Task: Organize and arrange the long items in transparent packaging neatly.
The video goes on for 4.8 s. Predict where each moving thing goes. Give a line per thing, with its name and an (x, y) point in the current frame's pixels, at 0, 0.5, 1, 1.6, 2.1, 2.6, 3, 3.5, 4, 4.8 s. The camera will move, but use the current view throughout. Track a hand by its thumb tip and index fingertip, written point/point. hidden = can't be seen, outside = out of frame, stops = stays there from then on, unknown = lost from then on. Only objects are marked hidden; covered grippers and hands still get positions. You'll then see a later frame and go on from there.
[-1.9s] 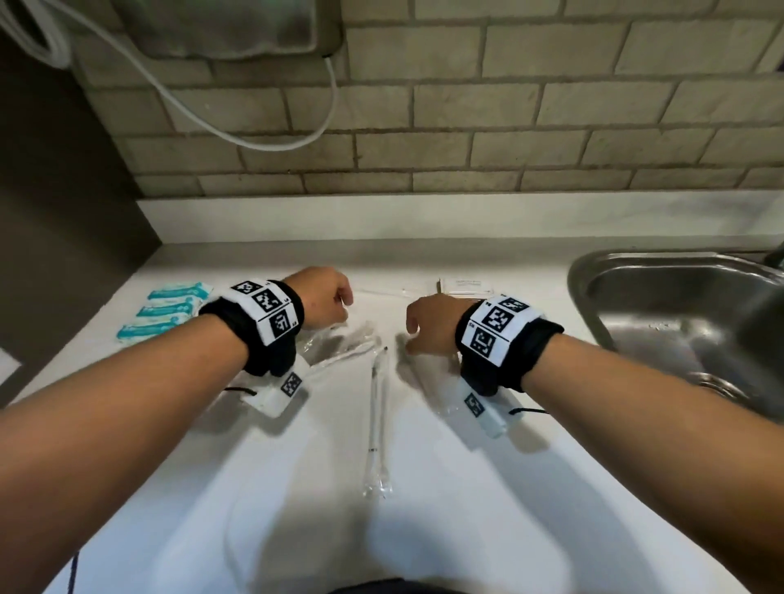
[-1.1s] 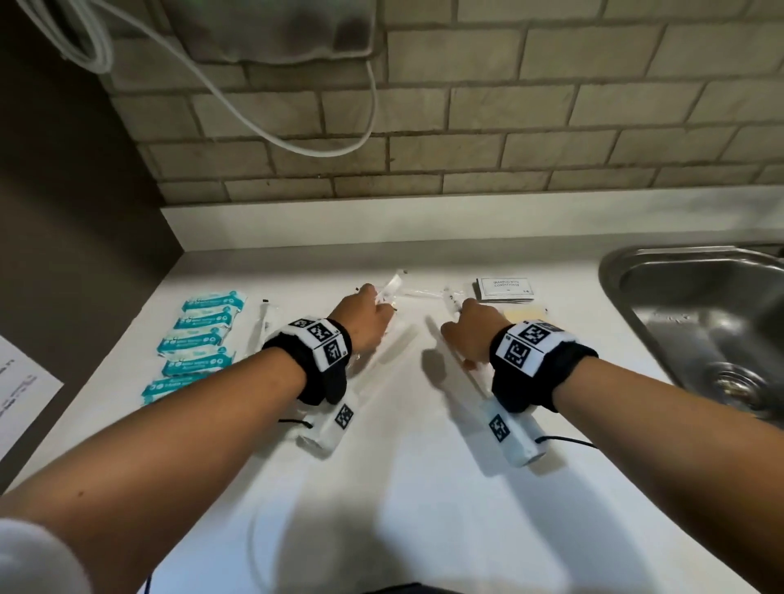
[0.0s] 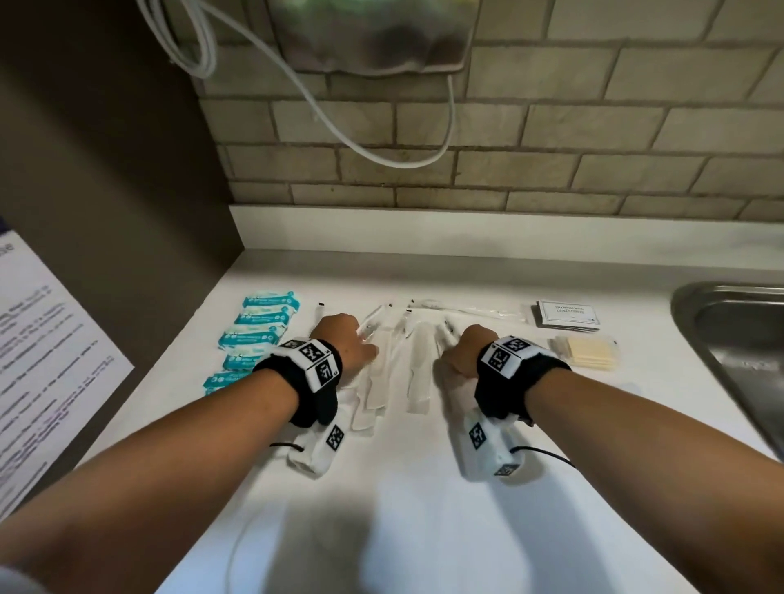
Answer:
toothbrush in clear wrapper: (370, 326) (370, 337) (344, 321) (402, 293) (502, 298) (473, 330) (490, 346) (435, 343) (404, 322) (441, 360)
toothbrush in clear wrapper: (466, 311) (466, 311) (466, 311) (466, 311) hidden hidden hidden (486, 287) (469, 352) (479, 362)
toothbrush in clear wrapper: (451, 337) (406, 332) (391, 318) (480, 312) (528, 338) (529, 353) (518, 360) (494, 376) stops
left hand: (375, 346)/(355, 343) (381, 368)/(355, 366) (366, 351)/(334, 343) (411, 315)/(390, 313) (495, 317)/(483, 319) (482, 345)/(460, 320) (509, 356)/(472, 358) (440, 368)/(418, 351) (413, 345)/(386, 325) (448, 331)/(438, 334)
right hand: (445, 363)/(453, 358) (403, 338)/(418, 338) (390, 325)/(393, 328) (492, 288)/(501, 307) (539, 312)/(551, 324) (528, 325)/(543, 336) (512, 335)/(539, 346) (512, 296)/(516, 319) (474, 339)/(482, 332) (469, 348)/(484, 334)

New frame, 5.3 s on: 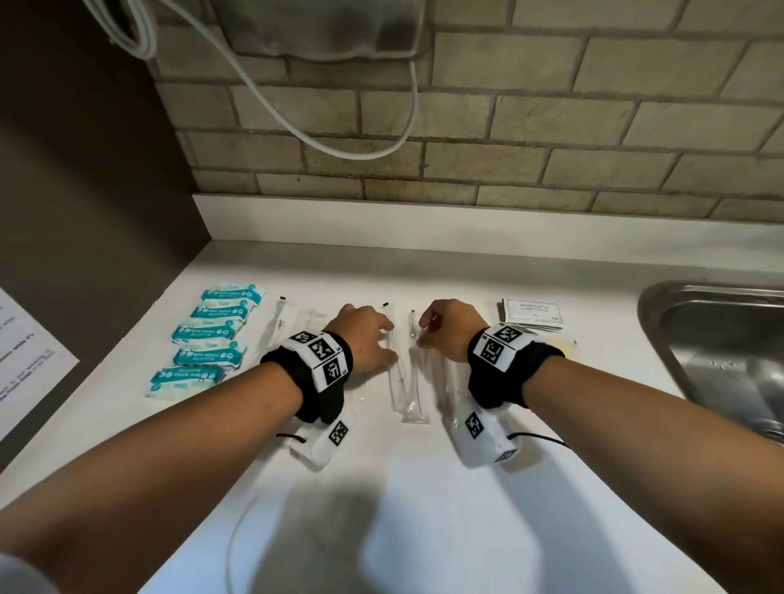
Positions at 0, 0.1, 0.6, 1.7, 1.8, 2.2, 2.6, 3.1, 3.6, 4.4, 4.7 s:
toothbrush in clear wrapper: (394, 358) (395, 359) (394, 366) (420, 325) (420, 325) (420, 321) (421, 393) (425, 366) (449, 365) (390, 371) (411, 368)
toothbrush in clear wrapper: (414, 365) (414, 365) (419, 365) (471, 365) (471, 365) (471, 365) (473, 366) (474, 365) (473, 358) (453, 340) (462, 337)
toothbrush in clear wrapper: (446, 374) (446, 374) (445, 322) (486, 342) (485, 342) (491, 342) (490, 330) (488, 330) (490, 331) (472, 324) (472, 322)
left hand: (401, 355)/(388, 325) (406, 372)/(390, 338) (402, 392)/(395, 361) (482, 411)/(471, 358) (485, 411)/(475, 356) (492, 411)/(479, 356) (481, 384)/(467, 327) (444, 394)/(434, 346) (465, 394)/(458, 345) (412, 396)/(405, 351) (408, 389)/(403, 373)
right hand: (417, 342)/(421, 330) (421, 362)/(423, 336) (419, 390)/(421, 351) (491, 416)/(489, 377) (496, 414)/(494, 374) (504, 410)/(501, 373) (491, 386)/(491, 365) (478, 407)/(465, 382) (485, 407)/(468, 381) (444, 402)/(448, 375) (452, 401)/(460, 374)

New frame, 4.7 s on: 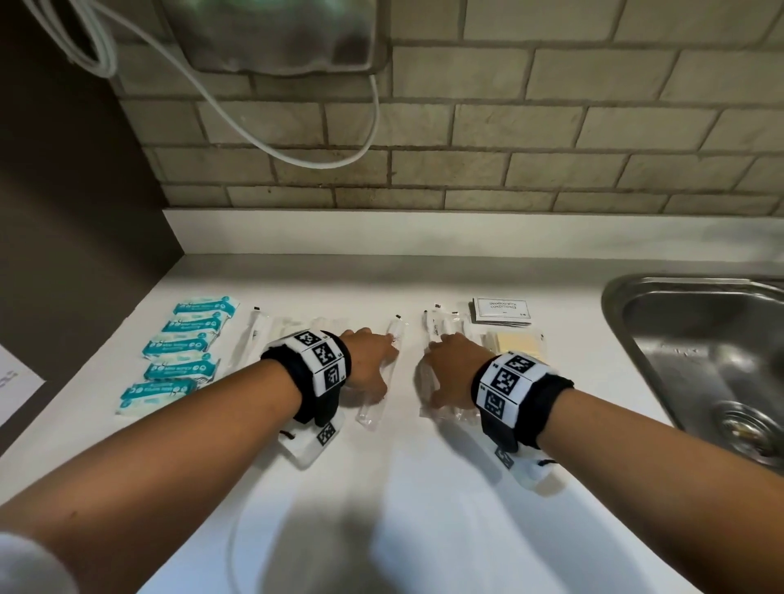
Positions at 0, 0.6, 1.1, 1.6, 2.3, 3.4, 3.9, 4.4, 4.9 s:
toothbrush in clear wrapper: (245, 343) (245, 343) (245, 343) hidden hidden hidden (354, 321) stops
toothbrush in clear wrapper: (383, 370) (398, 366) (399, 368) (378, 325) stops
toothbrush in clear wrapper: (432, 337) (426, 351) (425, 349) (404, 345) stops
toothbrush in clear wrapper: (442, 322) (442, 326) (442, 325) (429, 343) stops
comb in clear wrapper: (312, 355) (312, 355) (312, 355) (312, 355) (312, 355) (312, 355) (312, 355) (308, 329) (321, 331)
comb in clear wrapper: (285, 361) (285, 361) (285, 361) (285, 361) (285, 361) (285, 361) (285, 361) (275, 377) (288, 378)
left hand: (381, 390)/(376, 375) (406, 386)/(403, 335) (406, 389)/(397, 338) unknown

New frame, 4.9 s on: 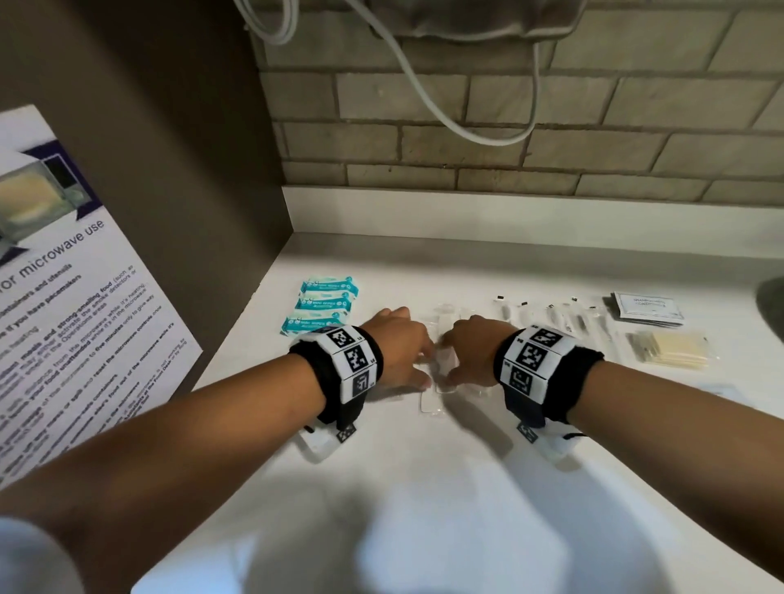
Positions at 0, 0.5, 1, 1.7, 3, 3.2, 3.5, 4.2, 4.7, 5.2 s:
comb in clear wrapper: hidden hidden hidden hidden (478, 374) (482, 382) (479, 362) (471, 317) (472, 337) (470, 341)
comb in clear wrapper: (463, 318) (440, 339) (430, 347) (421, 315) (436, 356) (452, 351) (447, 341) (442, 339) (448, 358) (446, 352)
comb in clear wrapper: (436, 365) (410, 351) (407, 345) (400, 343) (396, 353) (428, 343) (419, 327) (417, 320) hidden hidden
comb in clear wrapper: (423, 343) (391, 376) (382, 376) (367, 356) (365, 377) hidden hidden hidden hidden hidden
left hand: (434, 385)/(426, 368) (426, 385)/(417, 346) (413, 380)/(415, 341) (380, 372)/(366, 346) (416, 364)/(405, 334) (442, 385)/(413, 369) (440, 388)/(412, 366) (436, 380)/(423, 342) (460, 383)/(447, 341) (461, 385)/(453, 340)
right hand: (440, 385)/(444, 358) (437, 374)/(429, 358) (439, 384)/(436, 363) (400, 383)/(398, 385) (446, 355)/(445, 322) (456, 372)/(455, 338) (456, 382)/(450, 355) (445, 384)/(448, 350) (468, 376)/(475, 345) (470, 381)/(476, 356)

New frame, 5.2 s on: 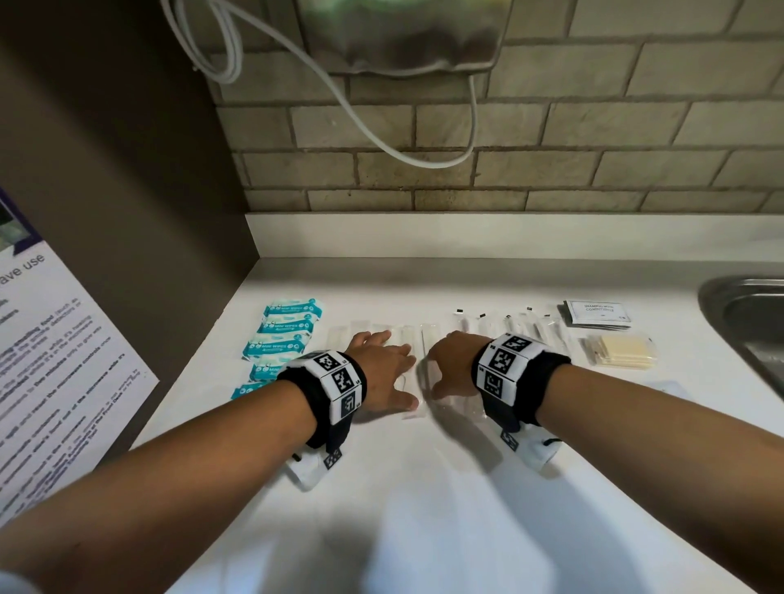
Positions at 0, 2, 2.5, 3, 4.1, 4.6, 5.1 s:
comb in clear wrapper: (432, 355) hidden hidden hidden (422, 336) (422, 336) (416, 351)
comb in clear wrapper: hidden (384, 368) (384, 368) hidden (380, 333) (381, 333) (365, 388)

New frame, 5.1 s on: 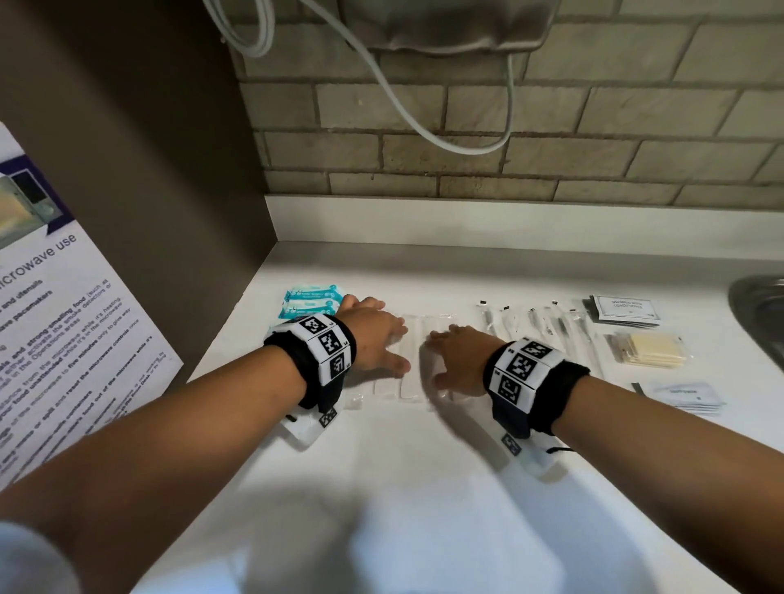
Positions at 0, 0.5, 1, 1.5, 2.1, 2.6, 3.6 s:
toothbrush in clear wrapper: (489, 321) (489, 321) (489, 321) (489, 321) (489, 321) (514, 356) (506, 357)
toothbrush in clear wrapper: (511, 325) (511, 325) (511, 325) (511, 325) (511, 325) (563, 359) (569, 361)
comb in clear wrapper: (440, 343) (458, 328) (456, 347) (458, 348) hidden hidden hidden
comb in clear wrapper: (412, 358) (436, 364) (438, 364) (438, 364) hidden hidden hidden
comb in clear wrapper: (387, 377) (411, 364) (412, 375) (411, 376) hidden hidden hidden
left hand: (413, 370)/(394, 343) (429, 377)/(415, 342) (443, 384)/(432, 343) (443, 386)/(432, 347) (515, 372)/(507, 330) (520, 396)/(510, 341) (515, 393)/(500, 337)
right hand: (431, 383)/(428, 360) (438, 379)/(436, 340) (455, 383)/(454, 365) (457, 383)/(457, 369) (521, 377)/(506, 329) (531, 406)/(517, 355) (537, 403)/(530, 359)

